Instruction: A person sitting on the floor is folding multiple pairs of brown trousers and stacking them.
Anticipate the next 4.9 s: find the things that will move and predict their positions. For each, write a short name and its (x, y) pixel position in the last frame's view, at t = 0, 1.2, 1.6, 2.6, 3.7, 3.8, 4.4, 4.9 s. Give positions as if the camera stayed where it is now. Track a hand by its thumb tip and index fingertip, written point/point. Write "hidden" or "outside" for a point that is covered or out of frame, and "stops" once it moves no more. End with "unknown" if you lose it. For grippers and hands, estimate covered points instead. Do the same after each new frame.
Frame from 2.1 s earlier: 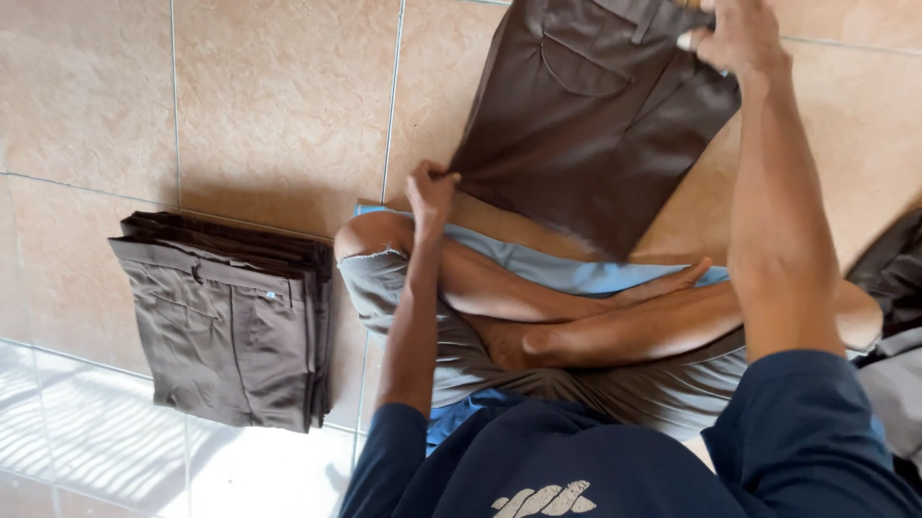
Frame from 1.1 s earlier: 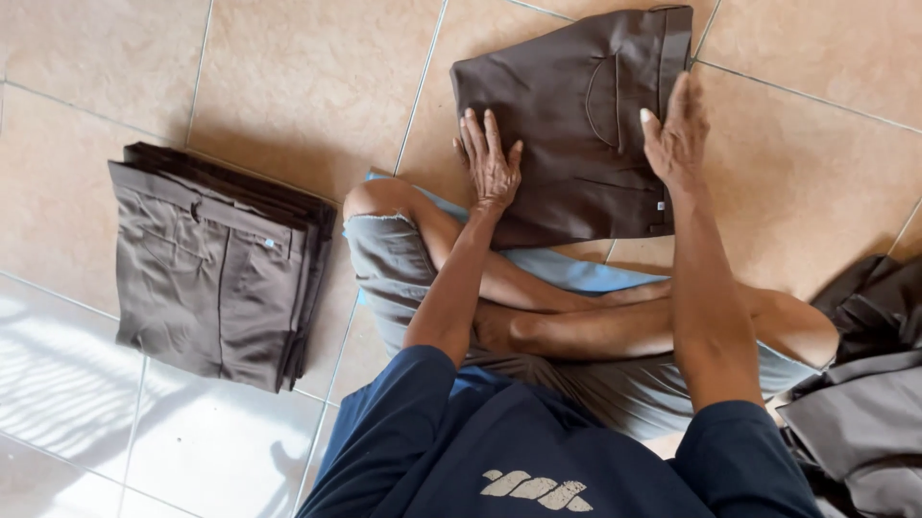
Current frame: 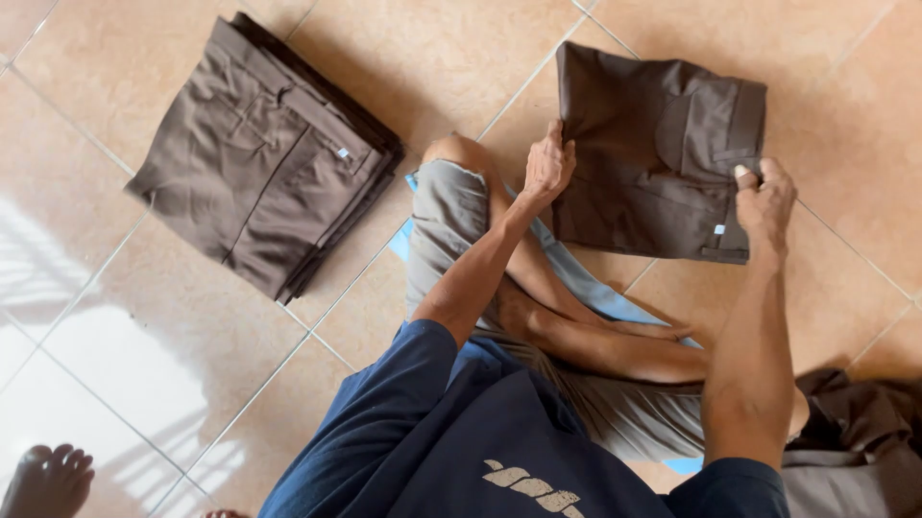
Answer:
brown trousers: (658, 152) (225, 231) (227, 251) (257, 216) stops
left hand: (566, 147)/(558, 129) (161, 290)/(145, 282) (189, 306)/(187, 311) (210, 236)/(169, 237) outside outside outside outside
right hand: (746, 173)/(751, 171) (317, 149)/(326, 149) (305, 195)/(314, 192) (373, 150)/(363, 142) outside outside outside outside

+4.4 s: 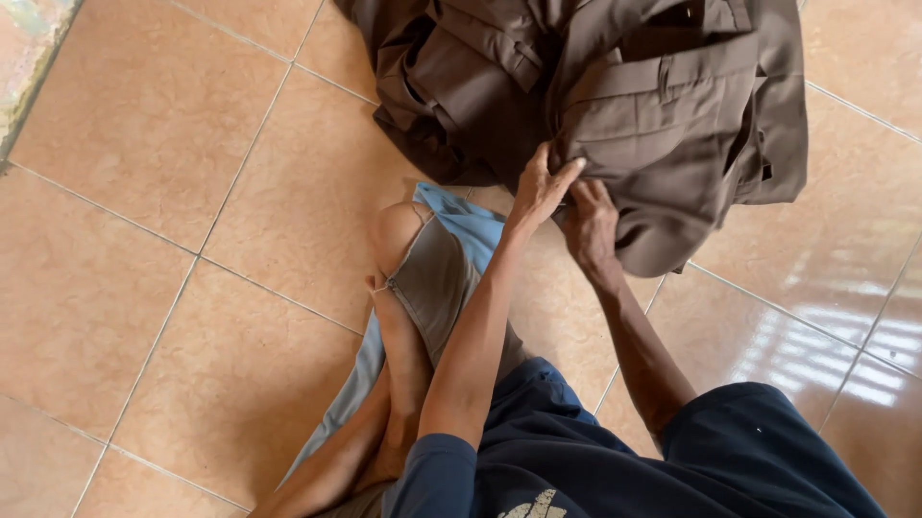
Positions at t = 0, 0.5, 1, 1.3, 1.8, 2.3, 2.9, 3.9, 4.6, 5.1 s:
brown trousers: (655, 137) (464, 117) (76, 257) (30, 407) (231, 346) (199, 396) (208, 379) (190, 455) (190, 475) outside
left hand: (581, 161)/(558, 140) (382, 110)/(375, 99) (5, 277)/outside (23, 488)/(3, 483) (250, 427)/(239, 455) (184, 445)/(161, 498) (272, 421)/(254, 414) (244, 441)/(210, 427) (245, 441)/(201, 450) (257, 451)/(173, 472)
right hand: (574, 202)/(561, 182) (471, 192)/(514, 149) (309, 217)/(271, 173) (210, 370)/(146, 360) (314, 263)/(288, 224) (297, 422)/(275, 416) (298, 301)/(285, 271) (278, 355)/(275, 363) (240, 356)/(236, 338) (206, 427)/(178, 417)

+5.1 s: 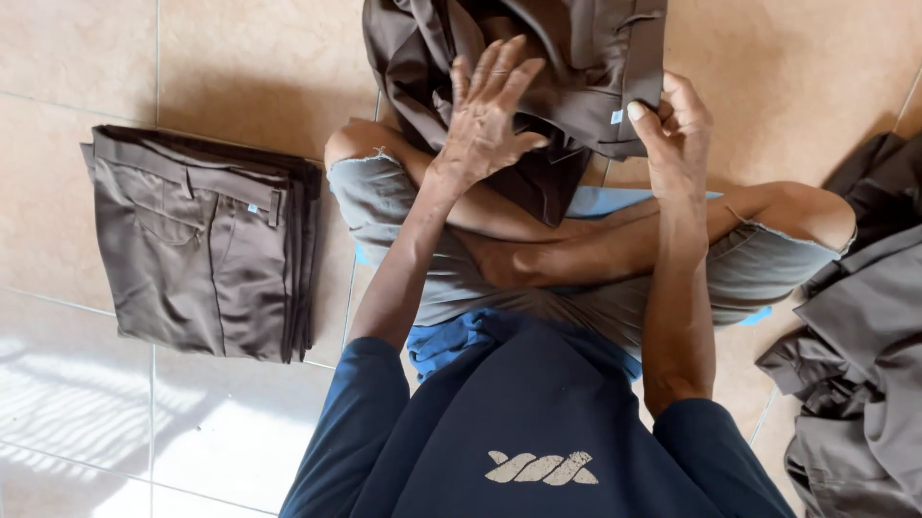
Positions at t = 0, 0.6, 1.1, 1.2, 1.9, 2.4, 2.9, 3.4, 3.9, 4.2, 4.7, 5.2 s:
brown trousers: (533, 86) (506, 86) (489, 64) (491, 67) (523, 89) (511, 95) (511, 98) (493, 93) (509, 44) (619, 44) (660, 40) (583, 62)
left hand: (545, 145)/(534, 63) (540, 97)/(542, 64) (567, 154)/(570, 73) (565, 137)/(570, 78) (407, 2)/outside (631, 143)/(647, 114) (592, 130)/(623, 121) (581, 89)/(578, 58) outside outside outside (304, 4)/(287, 5)
right hand: (626, 111)/(638, 78) (579, 135)/(580, 135) (573, 130)/(567, 114) (579, 127)/(568, 108) (619, 148)/(603, 131) (625, 175)/(633, 146) (632, 162)/(636, 151) (624, 107)/(649, 92) (559, 141)/(555, 127) (743, 100)/(784, 61) (677, 143)/(679, 140) (593, 91)/(580, 54)

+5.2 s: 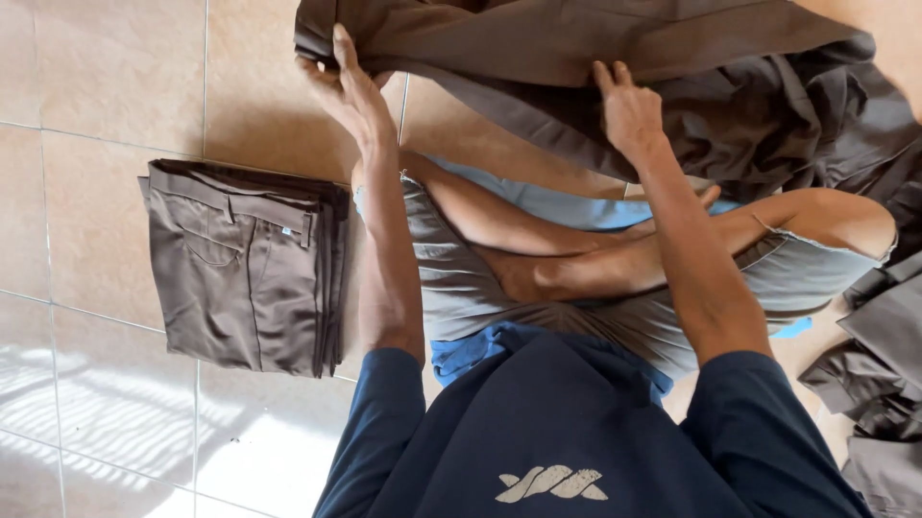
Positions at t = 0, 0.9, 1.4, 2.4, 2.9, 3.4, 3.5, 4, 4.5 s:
brown trousers: (605, 72) (590, 93) (619, 92) (570, 80) (560, 23) (555, 73) (552, 76) (555, 69) (536, 51)
left hand: (337, 35)/(321, 36) (317, 70)/(317, 73) (343, 100)/(327, 108) (493, 59)/(501, 21) unknown
right hand: (618, 100)/(603, 64) (594, 177)/(591, 152) (651, 160)/(636, 142) (642, 101)/(645, 79) (840, 2)/outside (672, 167)/(671, 132) (678, 160)/(685, 148) (720, 113)/(768, 96) (745, 88)/(759, 91)

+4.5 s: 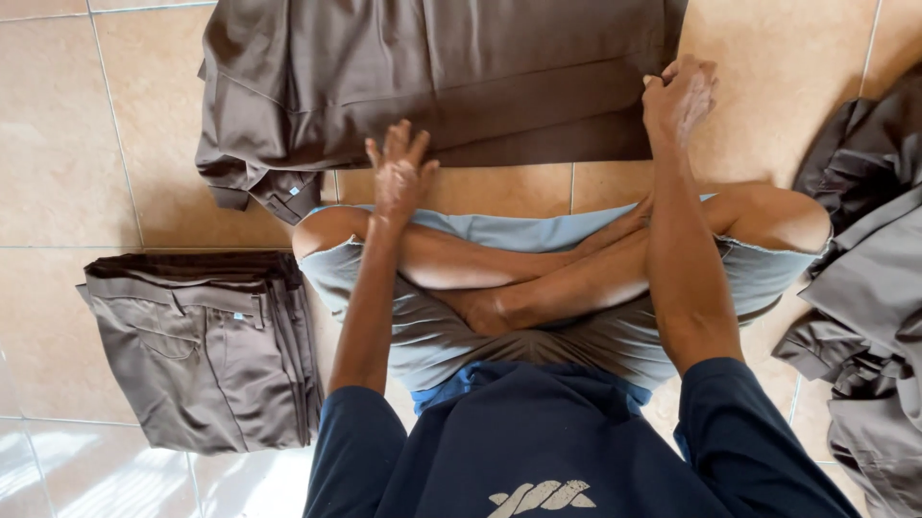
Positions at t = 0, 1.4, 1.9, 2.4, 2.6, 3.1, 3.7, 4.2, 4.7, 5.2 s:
brown trousers: (447, 83) (447, 99) (463, 116) (455, 114) (452, 109) (441, 94) (458, 85) (446, 84) (437, 88) (366, 99)
left hand: (431, 164)/(420, 132) (459, 173)/(421, 132) (458, 173)/(449, 165) (460, 164)/(458, 167) (461, 165)/(460, 169) (470, 164)/(454, 127) (472, 167)/(447, 124) (460, 171)/(457, 139) (462, 180)/(470, 146) (422, 133)/(443, 129)
right hand: (654, 78)/(667, 80) (606, 133)/(629, 87) (565, 155)/(559, 126) (560, 149)/(553, 145) (562, 154)/(555, 148) (494, 172)/(491, 137) (635, 91)/(659, 56) (660, 94)/(690, 99) (671, 83)/(681, 87) (459, 76)/(472, 56)

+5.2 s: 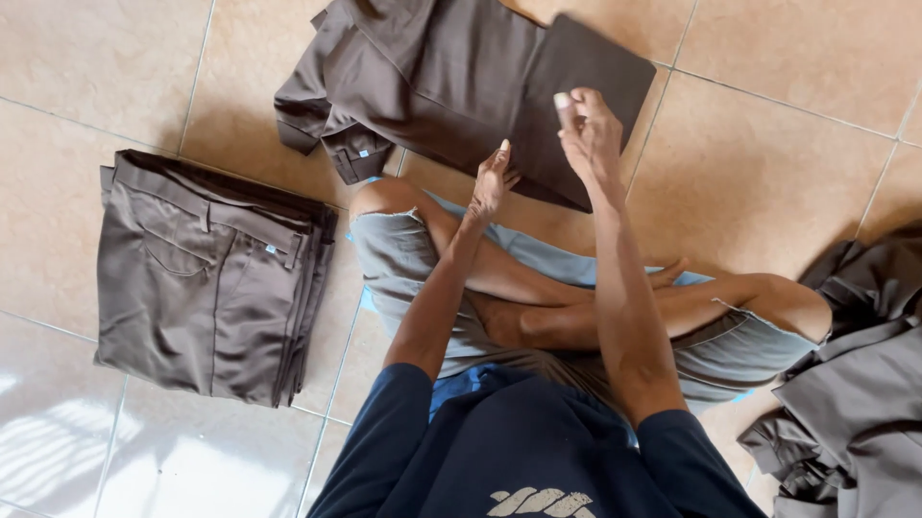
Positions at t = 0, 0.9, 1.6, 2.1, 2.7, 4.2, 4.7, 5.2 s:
brown trousers: (468, 94) (533, 111) (562, 127) (558, 124) (553, 119) (528, 103) (520, 109) (542, 125)
left hand: (504, 144)/(516, 149) (556, 200)/(550, 192) (386, 105)/(404, 142) (333, 100)/(354, 123) (340, 96)/(346, 102) (499, 113)/(493, 103) (514, 120)/(501, 113) (560, 147)/(549, 100)
right hand: (568, 109)/(584, 97) (711, 179)/(753, 171) (632, 199)/(664, 189) (634, 194)/(671, 184) (638, 195)/(675, 179) (612, 196)/(626, 205) (694, 181)/(694, 186) (712, 225)/(708, 221)

